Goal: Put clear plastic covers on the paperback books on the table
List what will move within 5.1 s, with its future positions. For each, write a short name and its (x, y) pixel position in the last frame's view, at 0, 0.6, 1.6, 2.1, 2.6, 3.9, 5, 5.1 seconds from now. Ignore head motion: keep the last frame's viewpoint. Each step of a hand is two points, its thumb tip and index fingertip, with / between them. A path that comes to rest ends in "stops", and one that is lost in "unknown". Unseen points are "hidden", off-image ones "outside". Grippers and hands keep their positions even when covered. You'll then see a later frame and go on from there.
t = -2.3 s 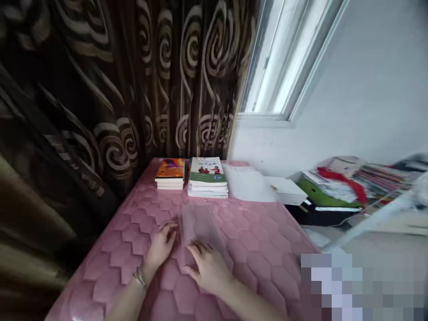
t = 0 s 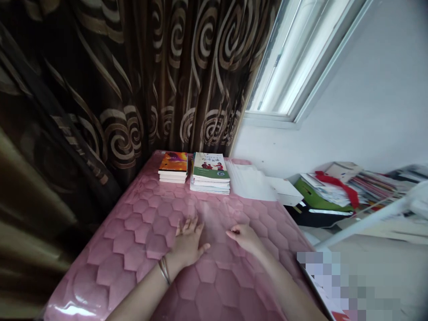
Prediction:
orange Kite Runner paperback: (174, 162) (173, 162) (171, 203) (197, 215) (233, 222) (219, 229) stops
clear plastic book cover: (197, 232) (189, 228) (189, 228) (196, 231) (202, 234) (194, 236) stops
left hand: (207, 244)/(204, 225) (146, 207)/(147, 206) (148, 203)/(160, 206) (184, 212)/(180, 200) (201, 223)/(203, 214) (191, 257)/(198, 226) (196, 267)/(199, 229) (196, 267)/(199, 229)
right hand: (229, 232)/(235, 240) (182, 180)/(182, 170) (194, 210)/(182, 203) unknown

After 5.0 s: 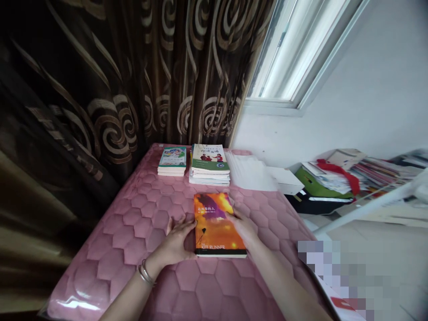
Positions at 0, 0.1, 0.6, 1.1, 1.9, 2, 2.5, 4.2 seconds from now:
orange Kite Runner paperback: (217, 223) (218, 223) (217, 223) (218, 222) (202, 238) (199, 238) (199, 238) (203, 242)
clear plastic book cover: (193, 230) (193, 230) (193, 230) (193, 227) (190, 219) (188, 218) (188, 215) (204, 206)
left hand: (196, 259)/(198, 222) (195, 259)/(198, 222) (196, 260)/(198, 221) (205, 235)/(197, 218) (190, 217)/(193, 209) (193, 217)/(193, 209) (163, 214)/(156, 207) (183, 191)/(180, 191)
right hand: (225, 213)/(224, 208) (225, 213)/(224, 210) (225, 214)/(226, 212) (225, 212)/(225, 211) (217, 242)/(221, 243) (218, 246)/(222, 252) (204, 203)/(209, 203) (223, 194)/(223, 196)

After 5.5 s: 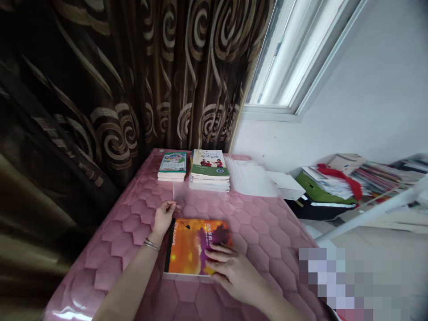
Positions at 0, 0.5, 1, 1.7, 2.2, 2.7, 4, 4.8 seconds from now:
clear plastic book cover: (199, 211) (199, 211) (200, 210) (199, 211) (201, 196) (199, 201) (201, 197) (200, 196)
right hand: (213, 275)/(202, 267) (212, 274)/(204, 265) (212, 273)/(203, 266) (214, 264)/(208, 268) (203, 219)/(191, 206) (186, 244)/(185, 216) (218, 205)/(225, 200) (223, 204)/(221, 207)

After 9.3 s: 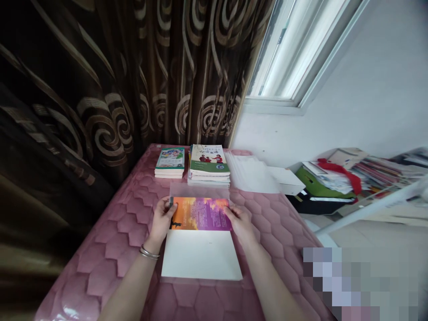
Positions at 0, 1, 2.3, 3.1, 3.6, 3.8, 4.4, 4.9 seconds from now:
clear plastic book cover: (199, 195) (201, 193) (200, 195) (201, 195) (200, 196) (201, 195) (200, 195) (203, 203)
left hand: (177, 204)/(174, 199) (179, 203)/(176, 204) (180, 206)/(179, 205) (178, 203)/(177, 208) (178, 205)/(177, 207) (178, 204)/(177, 206) (178, 204)/(176, 206) (182, 217)/(180, 210)
right hand: (223, 207)/(223, 212) (223, 204)/(222, 211) (223, 206)/(219, 208) (223, 206)/(218, 206) (222, 209)/(219, 210) (222, 208)/(220, 211) (222, 208)/(219, 208) (225, 218)/(225, 213)

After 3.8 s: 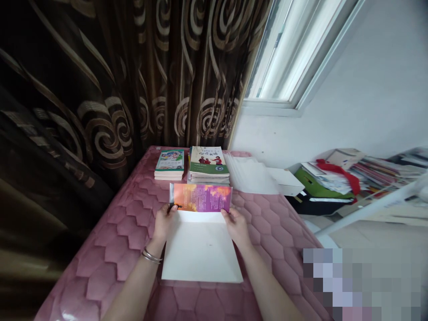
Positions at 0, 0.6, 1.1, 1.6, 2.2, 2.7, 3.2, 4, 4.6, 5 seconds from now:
orange Kite Runner paperback: (201, 236) (201, 236) (202, 241) (202, 246) (201, 241) (201, 241) (202, 243) (192, 231) stops
clear plastic book cover: (201, 197) (200, 197) (203, 205) (203, 214) (202, 221) (202, 234) (208, 248) (207, 232) stops
left hand: (178, 206)/(177, 208) (178, 207)/(176, 208) (182, 220)/(180, 212) (180, 222)/(180, 218) (174, 220)/(177, 219) (197, 222)/(191, 218) (194, 221)/(188, 218) (207, 250)/(206, 226) (222, 287)/(221, 249) (218, 301)/(220, 259)
right hand: (222, 210)/(220, 213) (222, 210)/(219, 210) (225, 220)/(225, 215) (224, 220)/(224, 221) (223, 219)/(219, 220) (237, 234)/(220, 231) (246, 227)/(241, 225) (211, 222)/(205, 212) (209, 223)/(201, 212) (204, 210)/(198, 200)

